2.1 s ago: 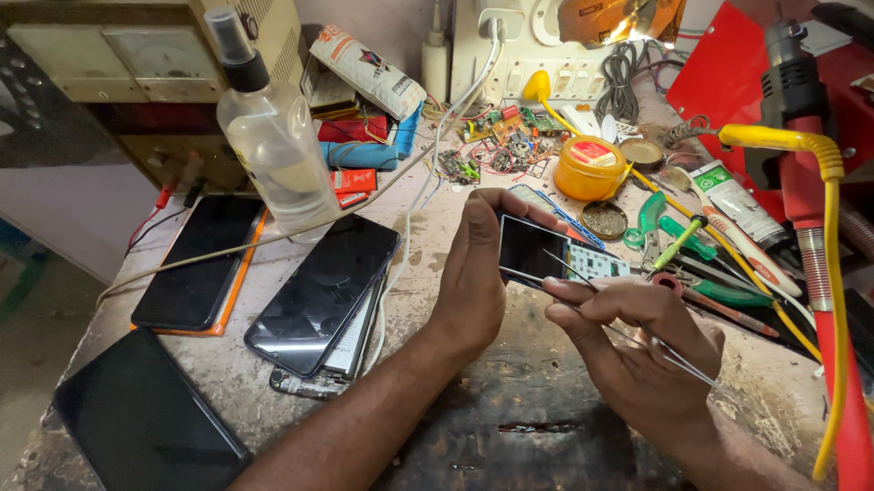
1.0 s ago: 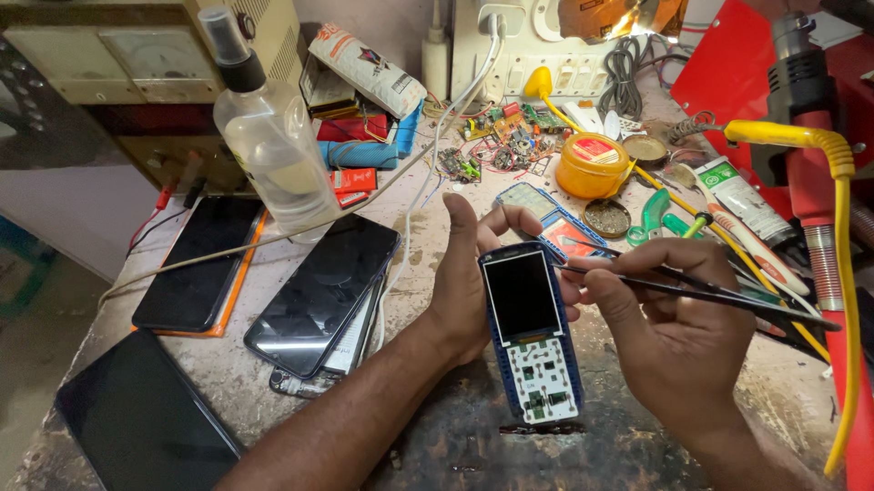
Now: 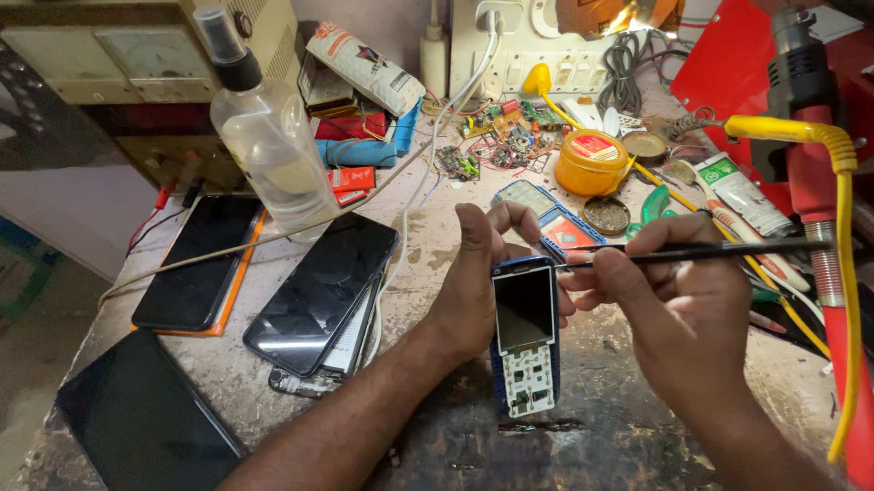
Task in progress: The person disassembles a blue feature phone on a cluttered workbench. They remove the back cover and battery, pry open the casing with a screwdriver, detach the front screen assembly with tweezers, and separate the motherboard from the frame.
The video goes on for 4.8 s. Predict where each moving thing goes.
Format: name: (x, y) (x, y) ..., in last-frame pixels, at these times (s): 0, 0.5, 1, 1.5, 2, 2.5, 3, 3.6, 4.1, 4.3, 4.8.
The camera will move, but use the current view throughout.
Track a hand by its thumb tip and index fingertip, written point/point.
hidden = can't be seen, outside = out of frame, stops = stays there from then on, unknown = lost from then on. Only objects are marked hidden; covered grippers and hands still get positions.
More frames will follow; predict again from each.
phone motherboard with screen: (526, 341) (526, 344) (518, 347) (515, 353) (513, 346) (542, 279) (546, 291) (548, 293) (552, 299) stops
blue phone frame: (519, 342) (520, 345) (517, 347) (510, 353) (510, 347) (549, 283) (555, 288) (555, 291) (559, 296) (560, 297) (562, 289)
metal tweezers: (696, 254) (692, 245) (694, 276) (652, 330) (681, 246) (719, 238) (700, 234) (697, 240) (689, 219) (689, 200) (730, 233)
left hand: (457, 213)/(531, 240) (461, 211)/(535, 241) (459, 196)/(539, 249) (471, 206)/(540, 256) (463, 194)/(555, 260) (578, 326)/(543, 244) (533, 340)/(531, 268) (533, 337)/(532, 270) (531, 339)/(536, 273) (529, 339)/(536, 278) (528, 328)/(526, 275)
right hand: (607, 260)/(630, 248) (609, 256)/(630, 242) (585, 274)/(614, 252) (563, 297)/(588, 291) (591, 260)/(612, 241) (634, 228)/(665, 219) (612, 246)/(639, 223) (614, 249)/(638, 229) (617, 255)/(639, 233) (622, 245)/(637, 214) (638, 252)/(661, 228)

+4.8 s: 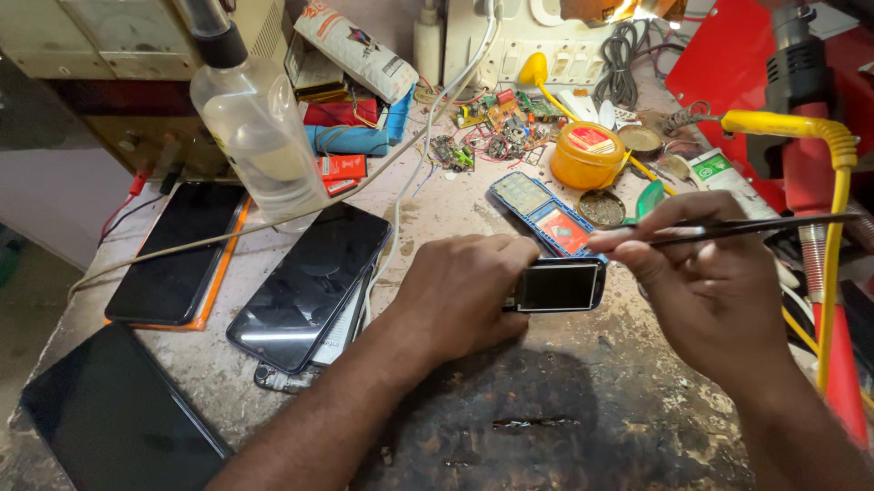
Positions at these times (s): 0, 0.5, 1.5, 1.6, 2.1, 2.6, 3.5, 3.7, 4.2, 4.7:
phone motherboard with screen: (549, 288) (550, 290) (534, 260) (538, 261) (540, 263) (541, 269) (543, 272) (544, 272) (534, 254) (532, 255)
blue phone frame: (554, 284) (556, 286) (542, 265) (545, 267) (546, 269) (547, 273) (550, 274) (551, 273) (541, 259) (540, 260)
metal tweezers: (724, 229) (686, 242) (754, 207) (756, 209) (732, 232) (720, 190) (720, 197) (716, 190) (727, 208) (712, 200)
left hand: (519, 322)/(519, 269) (516, 316)/(518, 271) (543, 309)/(526, 239) (549, 311)/(529, 249) (559, 304)/(529, 260) (555, 308)/(531, 262) (554, 310)/(525, 264) (555, 310)/(525, 259) (563, 288)/(531, 239) (560, 290)/(530, 236)
right hand: (631, 247)/(655, 223) (608, 262)/(628, 237) (668, 215)/(695, 199) (663, 219)/(694, 201) (635, 225)/(670, 211) (638, 213)/(656, 200) (633, 208)/(658, 199) (642, 206)/(656, 200) (643, 214)/(674, 199) (634, 213)/(655, 203)

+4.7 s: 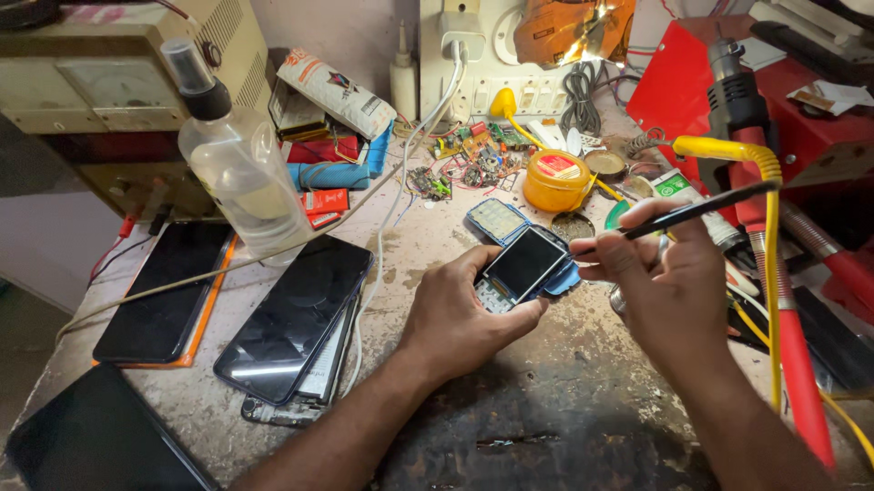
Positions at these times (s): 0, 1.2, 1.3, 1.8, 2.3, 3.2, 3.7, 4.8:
phone motherboard with screen: (513, 277) (502, 267) (503, 268) (503, 264) (515, 262) (517, 266) (532, 271) (546, 311)
blue phone frame: (522, 281) (507, 270) (509, 270) (510, 268) (526, 266) (536, 263) (539, 268) (551, 303)
metal tweezers: (676, 217) (648, 258) (642, 259) (643, 257) (671, 231) (670, 247) (709, 219) (655, 215)
left hand: (541, 309)/(511, 258) (534, 295)/(491, 254) (536, 294)/(491, 250) (530, 293)/(490, 250) (548, 306)/(514, 242) (552, 295)/(534, 252) (509, 310)/(511, 245) (500, 318)/(522, 292)
right hand: (606, 232)/(625, 222) (583, 269)/(580, 257) (578, 268)/(577, 259) (579, 263)/(574, 251) (612, 242)/(608, 232) (589, 260)/(600, 244) (640, 226)/(660, 207) (598, 250)/(607, 234)

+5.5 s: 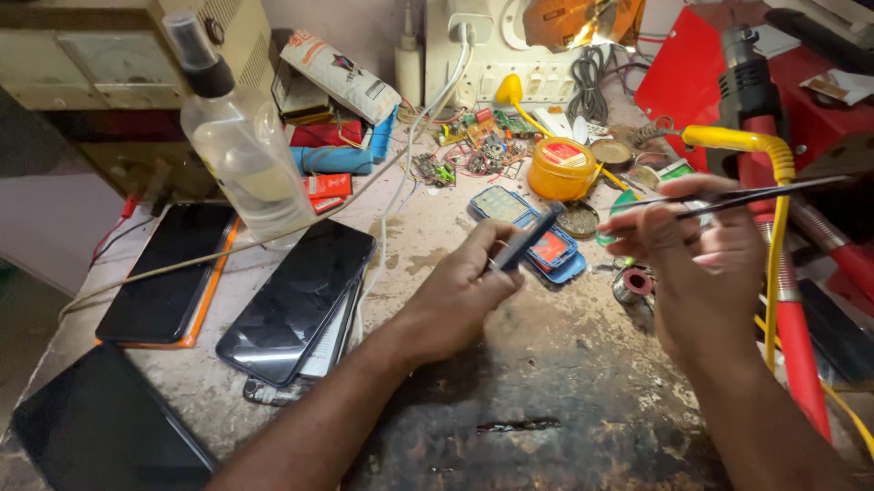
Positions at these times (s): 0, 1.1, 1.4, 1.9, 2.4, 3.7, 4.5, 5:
phone motherboard with screen: (522, 244) (522, 270) (520, 277) (535, 274) (537, 311) (512, 299) (520, 306) (531, 310)
blue phone frame: (527, 244) (536, 257) (539, 256) (538, 268) (536, 303) (510, 314) (512, 317) (524, 329)
metal tweezers: (731, 199) (642, 231) (632, 238) (647, 230) (622, 235) (616, 255) (577, 323) (545, 388)
left hand: (517, 283)/(514, 243) (549, 295)/(512, 229) (545, 304)/(504, 249) (540, 322)/(504, 247) (523, 260)/(540, 260) (480, 332)/(473, 261) (490, 345)/(475, 256) (492, 350)/(480, 276)
right hand: (655, 203)/(670, 184) (596, 249)/(581, 245) (601, 245)/(586, 249) (610, 236)/(596, 246) (589, 246)/(580, 258) (565, 284)/(584, 253) (536, 340)/(550, 316) (535, 389)/(516, 351)

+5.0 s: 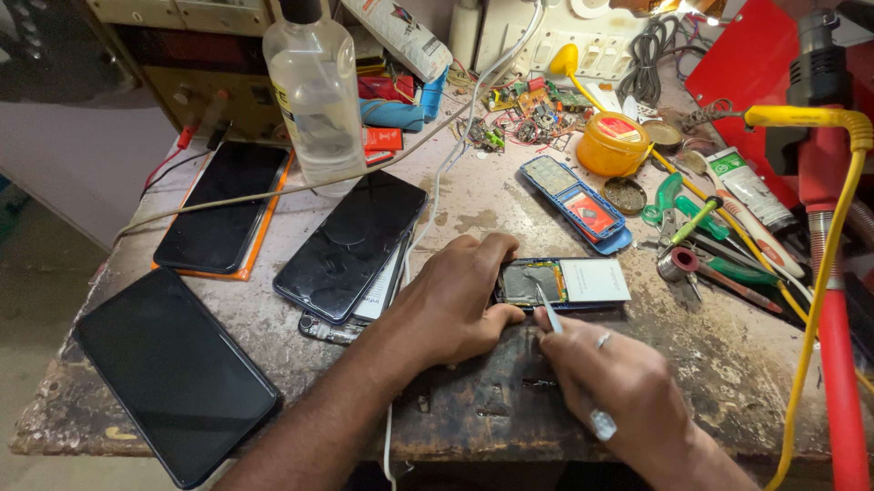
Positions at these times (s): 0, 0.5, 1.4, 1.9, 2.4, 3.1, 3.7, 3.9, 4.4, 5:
phone motherboard with screen: (561, 282) (565, 279) (557, 283) (567, 267) (543, 252) (548, 285) (519, 270) (521, 268) (533, 269) (530, 267)
blue phone frame: (553, 300) (558, 298) (552, 302) (558, 288) (533, 272) (527, 253) (531, 242) (531, 243) (531, 239) (536, 232)
metal tweezers: (571, 357) (553, 383) (641, 330) (650, 298) (653, 302) (657, 306) (657, 306) (644, 291) (652, 193) (584, 134)
left hand: (519, 318)/(513, 245) (519, 319)/(509, 248) (516, 316)/(517, 258) (519, 282)/(516, 266) (537, 317)/(497, 198) (546, 313)/(499, 184) (510, 266)/(483, 199) (510, 263)/(490, 197) (519, 276)/(498, 203) (520, 266)/(498, 192)
right hand: (556, 360)/(542, 321) (564, 388)/(545, 360) (609, 343)/(635, 308) (647, 306)/(664, 278) (574, 267)/(573, 245) (542, 315)/(573, 288) (550, 302)/(569, 274) (637, 306)/(667, 284) (654, 194)/(652, 163) (567, 162)/(574, 120)

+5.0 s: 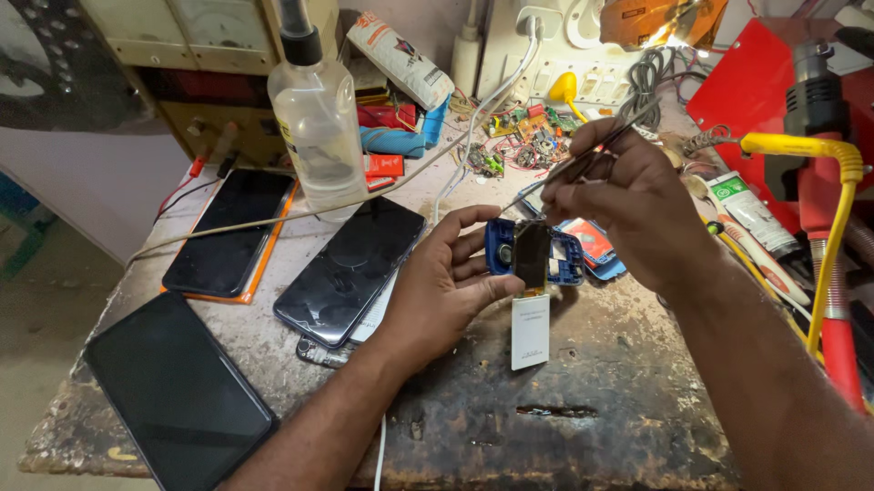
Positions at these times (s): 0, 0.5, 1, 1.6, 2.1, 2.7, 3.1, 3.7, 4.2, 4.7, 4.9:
phone motherboard with screen: (531, 291) (529, 289) (528, 287) (534, 288) (521, 290) (520, 286) (537, 281) (531, 288) (540, 290) (598, 261) (674, 238)
blue phone frame: (537, 255) (537, 255) (542, 258) (550, 264) (545, 277) (538, 268) (529, 260) (552, 268) (555, 285) (551, 291) (549, 290)
metal tweezers: (580, 161) (554, 162) (541, 159) (545, 170) (602, 127) (538, 301) (584, 303) hidden hidden hidden hidden
left hand: (520, 289)/(499, 216) (516, 286)/(506, 213) (507, 271)/(493, 213) (508, 273)/(501, 213) (494, 266)/(493, 240) (495, 267)/(492, 237) (491, 259)/(495, 228) (502, 279)/(498, 254) (514, 296)/(494, 264) (527, 277)/(497, 232) (541, 319)/(518, 236)
right hand: (566, 187)/(572, 147) (534, 210)/(525, 188) (521, 187)/(515, 173) (532, 192)/(528, 171) (598, 148)/(582, 129) (497, 348)/(553, 280) (552, 312)/(567, 286) (531, 337)/(541, 275) (547, 324)/(550, 281) (617, 287)/(594, 253) (700, 261)/(645, 223)

